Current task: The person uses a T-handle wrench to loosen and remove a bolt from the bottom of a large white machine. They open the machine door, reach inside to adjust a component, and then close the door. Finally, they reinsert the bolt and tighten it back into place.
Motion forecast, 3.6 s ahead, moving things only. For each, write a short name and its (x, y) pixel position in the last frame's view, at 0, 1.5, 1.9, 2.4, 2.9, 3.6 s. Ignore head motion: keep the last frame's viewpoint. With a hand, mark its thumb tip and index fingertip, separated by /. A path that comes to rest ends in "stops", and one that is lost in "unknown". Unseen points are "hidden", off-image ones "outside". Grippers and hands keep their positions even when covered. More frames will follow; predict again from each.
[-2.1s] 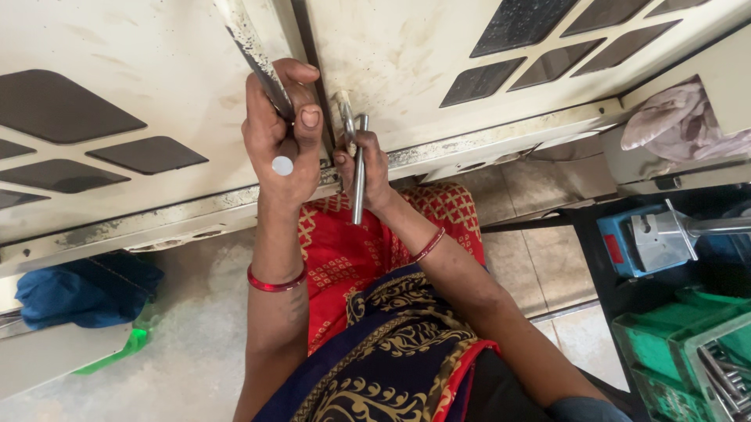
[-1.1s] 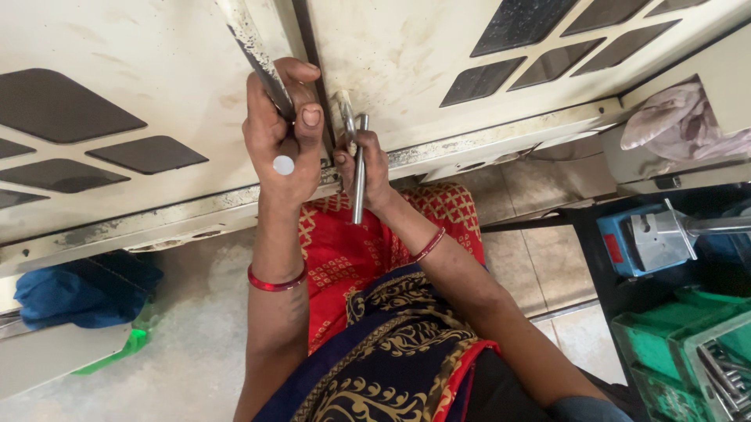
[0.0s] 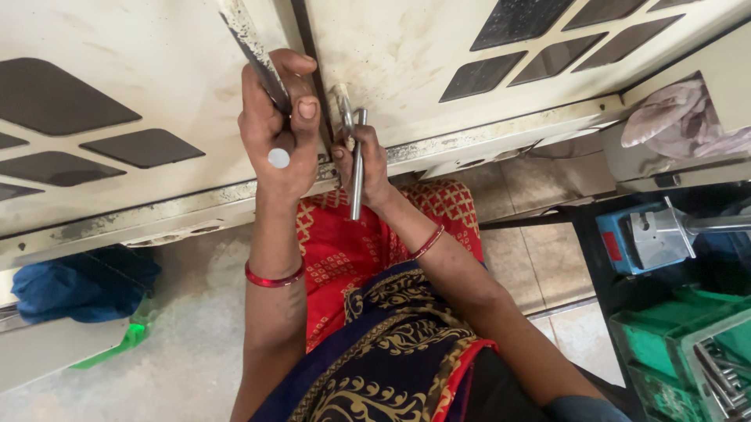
dark steel rod with flat end: (282, 148) (285, 146) (285, 146) (286, 147) (283, 147) (361, 268)
shiny steel rod: (358, 164) (359, 164) (359, 163) (360, 164) (359, 164) (384, 245)
left hand: (311, 96)/(300, 66) (313, 97)/(301, 62) (314, 99)/(304, 63) (316, 98)/(305, 66) (311, 98)/(303, 68) (399, 239)/(392, 214)
right hand: (339, 142)/(348, 132) (338, 143)/(347, 130) (338, 143)/(348, 132) (338, 142)/(350, 132) (338, 144)/(348, 133) (344, 207)/(352, 193)

